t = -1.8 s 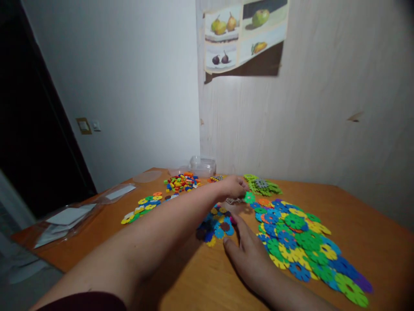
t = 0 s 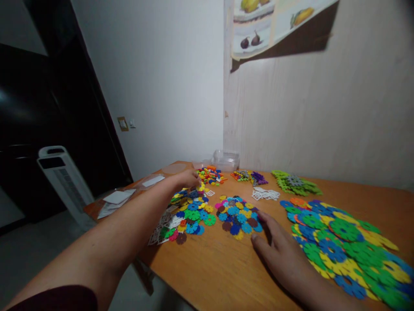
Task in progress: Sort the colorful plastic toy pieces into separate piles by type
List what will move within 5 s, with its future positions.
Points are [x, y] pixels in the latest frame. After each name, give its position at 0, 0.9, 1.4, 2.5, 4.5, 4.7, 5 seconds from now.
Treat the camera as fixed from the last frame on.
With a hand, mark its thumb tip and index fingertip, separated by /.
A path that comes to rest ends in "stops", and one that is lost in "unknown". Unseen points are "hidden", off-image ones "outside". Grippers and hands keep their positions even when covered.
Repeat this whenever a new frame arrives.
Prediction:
large yellow snowflake disc: [201, 186] [314, 219] [314, 219] [314, 219] hidden hidden hidden
large blue snowflake disc: hidden hidden [192, 182] [276, 196] hidden hidden hidden
left hand: [200, 188]/[198, 187] [262, 191]/[263, 188] [193, 194]/[191, 193] [277, 193]/[274, 192] unknown
right hand: [257, 234]/[257, 213] [258, 235]/[256, 211] [257, 233]/[256, 213] [259, 235]/[256, 212] [256, 234]/[253, 221] stops

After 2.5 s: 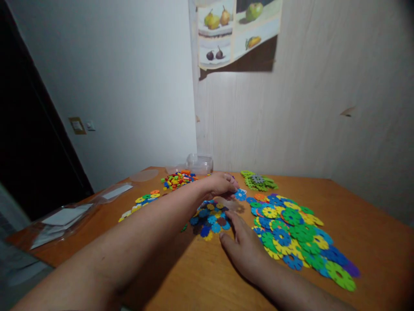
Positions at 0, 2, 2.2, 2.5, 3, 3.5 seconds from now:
large blue snowflake disc: hidden hidden hidden [164, 187] [236, 197] hidden
right hand: [227, 234]/[225, 213] [225, 233]/[224, 222] stops

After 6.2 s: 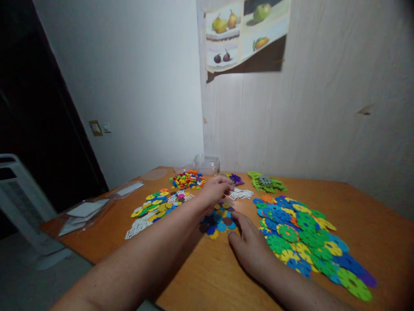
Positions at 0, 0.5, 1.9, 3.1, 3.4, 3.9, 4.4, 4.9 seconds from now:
large green snowflake disc: [188, 225] [188, 225] [188, 225] [189, 234] [188, 233] [226, 213] hidden hidden
left hand: [231, 188]/[231, 185] [179, 195]/[179, 190] [137, 199]/[142, 204] [140, 199]/[143, 204] stops
right hand: [234, 233]/[229, 214] [237, 226]/[237, 209] [204, 247]/[204, 239] [191, 236]/[198, 231] [189, 238]/[197, 230] [230, 207]/[232, 214] [289, 201]/[296, 200] [196, 233]/[198, 234]

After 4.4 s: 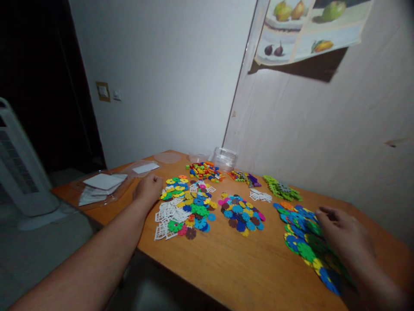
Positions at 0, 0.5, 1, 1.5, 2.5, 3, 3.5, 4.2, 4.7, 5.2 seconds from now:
small yellow snowflake disc: hidden hidden hidden hidden hidden hidden hidden hidden [207, 199] [224, 197]
right hand: [318, 211]/[319, 211] [224, 225]/[224, 227] [216, 223]/[218, 219] unknown

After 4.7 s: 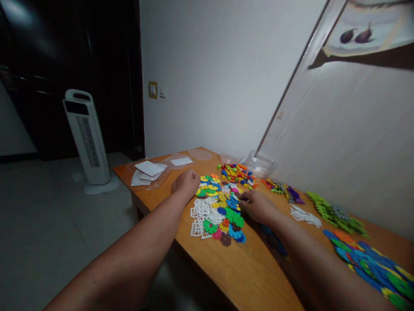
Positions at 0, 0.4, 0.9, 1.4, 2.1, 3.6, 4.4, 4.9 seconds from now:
small yellow snowflake disc: [240, 204] [260, 205] hidden hidden hidden hidden hidden hidden
right hand: [241, 202]/[239, 203] [263, 202]/[264, 210] [255, 206]/[255, 207] [249, 207]/[251, 204] [269, 207]/[268, 207] [277, 208]/[278, 219] [248, 213]/[237, 206] [251, 213]/[252, 218]

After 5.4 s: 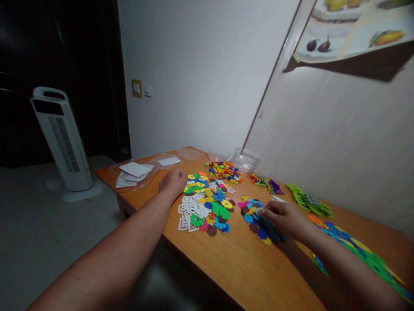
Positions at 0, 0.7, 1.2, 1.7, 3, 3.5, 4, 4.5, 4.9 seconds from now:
large yellow snowflake disc: [227, 204] [228, 203] [265, 205] hidden hidden hidden hidden hidden hidden
large green snowflake disc: [224, 214] [224, 214] [224, 214] [224, 214] [230, 213] [292, 209] hidden hidden hidden
right hand: [262, 210]/[265, 218] [233, 210]/[228, 206] [272, 205]/[273, 212] [336, 223]/[338, 228] [229, 219]/[230, 220] [291, 210]/[295, 219] unknown

